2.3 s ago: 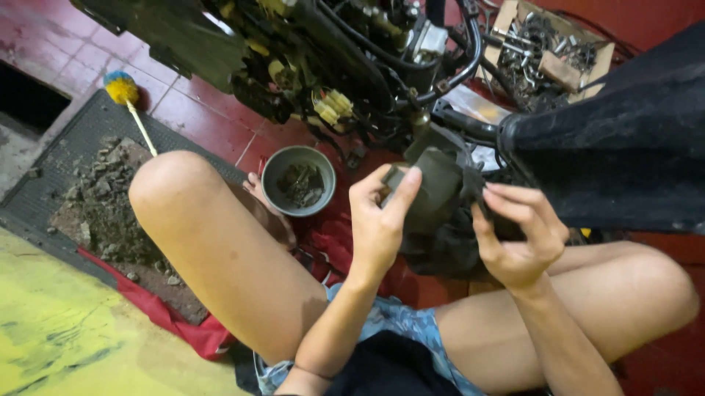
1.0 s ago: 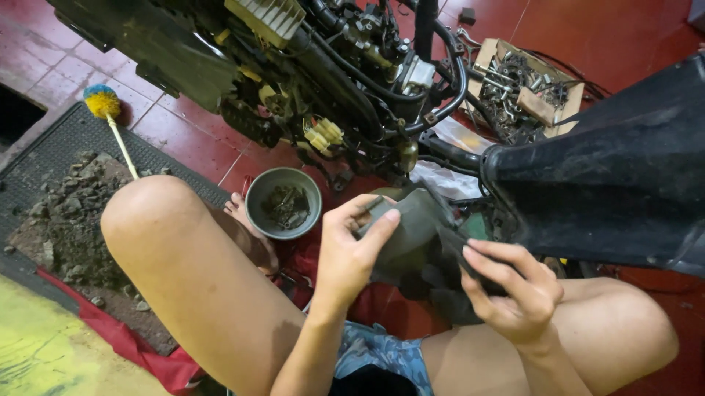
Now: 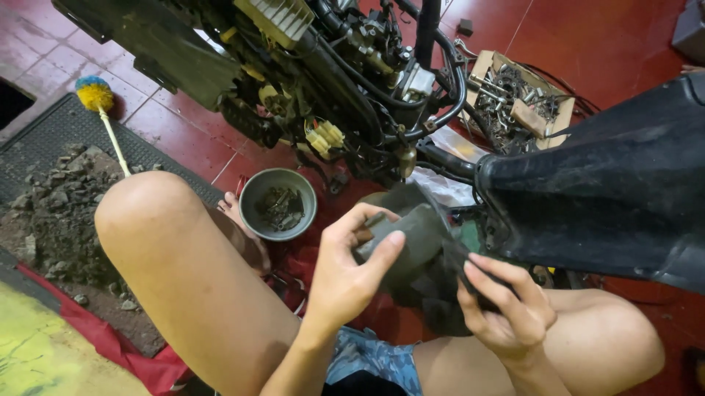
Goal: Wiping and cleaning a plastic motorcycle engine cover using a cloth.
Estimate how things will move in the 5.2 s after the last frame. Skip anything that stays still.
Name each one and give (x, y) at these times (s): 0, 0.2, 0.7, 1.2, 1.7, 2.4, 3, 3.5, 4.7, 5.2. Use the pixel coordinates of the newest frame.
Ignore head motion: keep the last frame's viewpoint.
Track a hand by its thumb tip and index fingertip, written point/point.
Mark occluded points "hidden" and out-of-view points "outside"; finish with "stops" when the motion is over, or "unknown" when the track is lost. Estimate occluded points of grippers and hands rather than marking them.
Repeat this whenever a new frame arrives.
dark gray plastic engine fan cover: (408, 236) (414, 234) (422, 244) (425, 235) (422, 216) (415, 214) (419, 211) stops
dark cleaning cloth: (452, 280) (455, 284) (463, 274) (454, 281) (442, 281) (442, 269) (436, 277) stops
left hand: (397, 244)/(399, 226) (422, 253)/(421, 215) (440, 248)/(435, 218) (439, 246)/(445, 219) (437, 235)/(440, 207) (436, 234)/(434, 199) (433, 242)/(435, 203) (439, 244)/(437, 200) (434, 244)/(436, 206) (434, 243)/(436, 206)
right hand: (465, 277)/(469, 266) (468, 267)/(473, 252) (467, 242)/(466, 237) (457, 242)/(455, 240) (444, 240)/(438, 236) (454, 221)/(453, 220) (440, 240)/(437, 238) (445, 243)/(441, 242) stops

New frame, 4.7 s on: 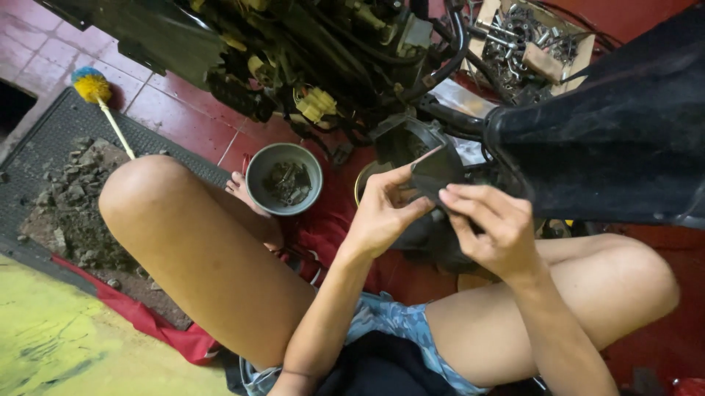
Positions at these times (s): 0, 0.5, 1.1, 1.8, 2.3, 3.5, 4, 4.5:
dark gray plastic engine fan cover: (424, 171) (420, 167) (427, 170) (411, 183) (408, 200) (403, 197) (400, 198) (408, 211)
dark cleaning cloth: (446, 233) (442, 232) (456, 229) (452, 230) (445, 241) (439, 241) (439, 242) (464, 244)
left hand: (437, 202)/(436, 162) (437, 201)/(436, 163) (440, 201)/(439, 164) (416, 188)/(432, 187) (391, 170)/(424, 188) (395, 168)/(409, 200) (395, 167)/(408, 203) (398, 184)/(419, 199)
right hand: (449, 200)/(443, 203) (450, 202)/(443, 204) (463, 186)/(459, 187) (456, 196)/(455, 195) (453, 212)/(445, 210) (447, 212)/(439, 214) (446, 217)/(438, 219) (470, 219)/(473, 207)

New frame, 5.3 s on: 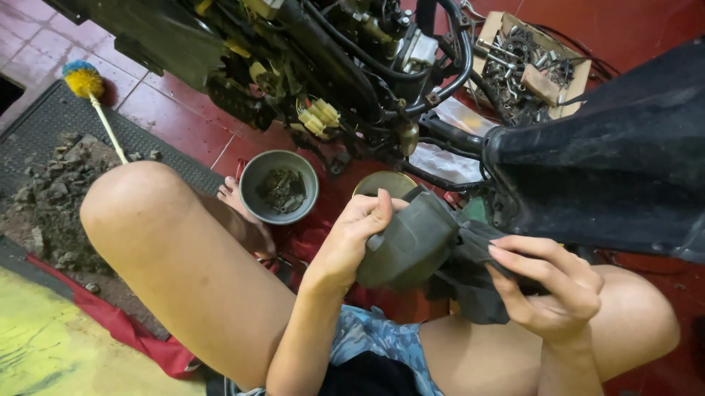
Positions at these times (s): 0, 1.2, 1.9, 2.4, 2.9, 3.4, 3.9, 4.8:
dark gray plastic engine fan cover: (410, 240) (413, 227) (420, 235) (415, 238) (474, 221) (475, 217) (462, 249) (438, 183)
dark cleaning cloth: (479, 275) (458, 265) (472, 258) (469, 270) (517, 269) (510, 261) (509, 237) (497, 253)
left hand: (385, 195)/(409, 214) (412, 206)/(406, 237) (407, 191)/(426, 222) (422, 217)/(414, 236) (417, 232)/(431, 197) (458, 260)/(449, 225) (444, 340)/(480, 195) (405, 198)/(413, 169)
right hand: (494, 267)/(497, 251) (470, 245)/(466, 229) (490, 216)/(513, 174) (463, 240)/(475, 203) (555, 212)/(571, 183) (545, 200)/(548, 176) (522, 197)/(515, 180) (524, 210)/(542, 190)

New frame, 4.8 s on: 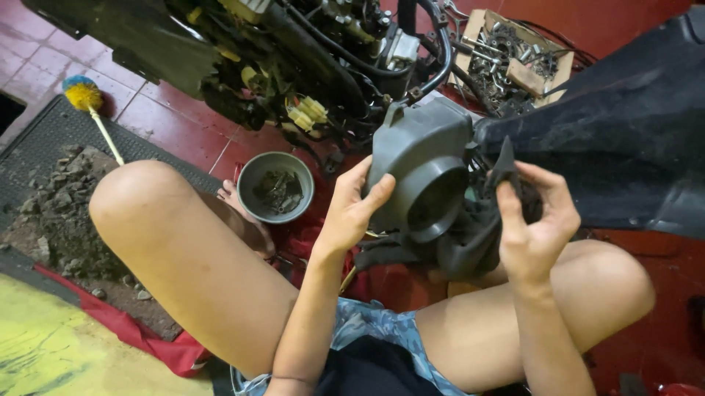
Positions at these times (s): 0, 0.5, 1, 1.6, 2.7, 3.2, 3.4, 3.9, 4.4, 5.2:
dark gray plastic engine fan cover: (421, 167) (404, 152) (391, 189) (397, 192) (394, 189) (392, 185) (396, 186) (389, 182) (381, 188) (381, 194)
dark cleaning cloth: (479, 231) (448, 230) (441, 226) (442, 224) (439, 225) (438, 225) (440, 226) (432, 215) (418, 218) (414, 227)
left hand: (390, 182)/(397, 156) (409, 202)/(408, 182) (410, 225)/(415, 179) (421, 221)/(419, 178) (422, 216)/(418, 172) (419, 217)/(418, 172) (423, 218)/(421, 173) (408, 220)/(406, 181) (397, 217)/(391, 184) (399, 220)/(393, 184)
right hand: (502, 189)/(517, 169) (467, 196)/(480, 183) (450, 195)/(446, 189) (455, 184)/(451, 174) (450, 181)/(447, 171) (448, 193)/(442, 184) (451, 188)/(446, 180) (440, 190)/(435, 179) (426, 190)/(415, 179) (426, 195)/(413, 181)

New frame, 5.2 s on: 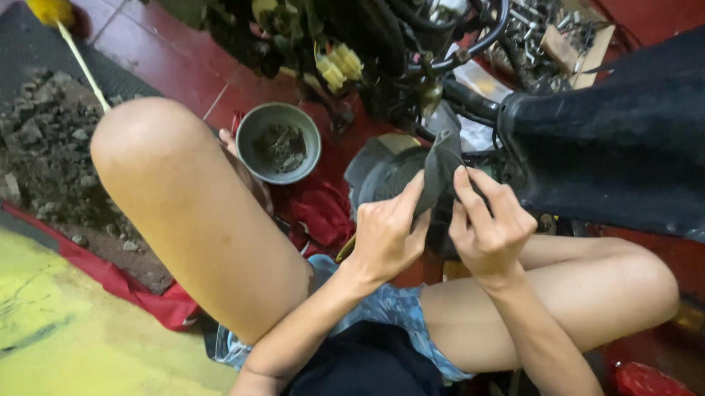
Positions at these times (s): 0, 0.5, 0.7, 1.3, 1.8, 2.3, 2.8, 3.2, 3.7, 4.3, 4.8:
dark cleaning cloth: (445, 220) (445, 220) (451, 220) (452, 221) (451, 223) (450, 219) (465, 218) (457, 223) stops
left hand: (425, 208)/(427, 167) (425, 209)/(425, 168) (428, 206)/(428, 167) (429, 210)/(429, 174) (426, 213)/(428, 174) (427, 210)/(429, 178) (430, 215)/(431, 179) stops
right hand: (463, 185)/(453, 167) (462, 183)/(453, 169) (468, 178)/(460, 163) (470, 180)/(462, 164) (466, 183)/(456, 171) (465, 192)/(453, 179) (481, 185)/(483, 176) (471, 185)/(463, 176) (472, 194)/(463, 186) stops

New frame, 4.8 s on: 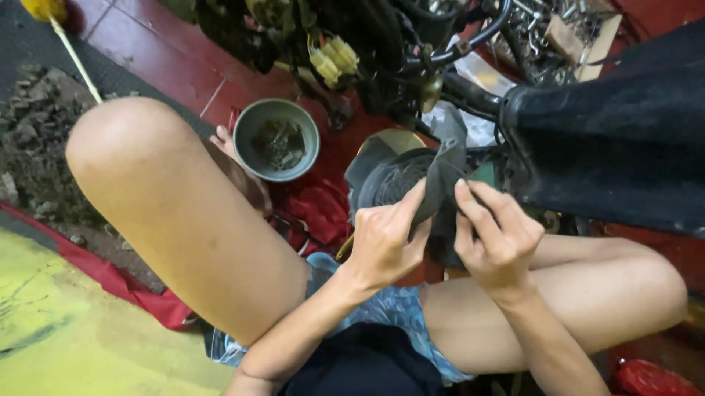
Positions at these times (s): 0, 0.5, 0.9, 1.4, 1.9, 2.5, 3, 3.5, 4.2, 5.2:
dark gray plastic engine fan cover: (411, 178) (417, 178) (416, 177) (413, 177) (424, 193) (436, 210) (430, 201) (430, 210) (402, 186) (404, 190)
dark cleaning cloth: (447, 222) (452, 229) (451, 224) (448, 222) (487, 216) (483, 243) (465, 239) (480, 246) (448, 226) (449, 225)
left hand: (426, 215)/(429, 176) (429, 216)/(428, 180) (428, 213)/(430, 178) (427, 212)/(427, 178) (429, 233)/(428, 194) (437, 262)/(439, 223) (431, 248)/(429, 205) (433, 265)/(434, 227) (415, 232)/(419, 192) (415, 227)/(414, 188)
right hand: (464, 195)/(454, 185) (467, 184)/(462, 176) (469, 191)/(457, 182) (466, 192)/(453, 182) (503, 182)/(516, 168) (488, 226)/(504, 223) (472, 215)/(483, 202) (482, 232)/(502, 230) (463, 217)/(460, 200) (465, 194)/(460, 177)

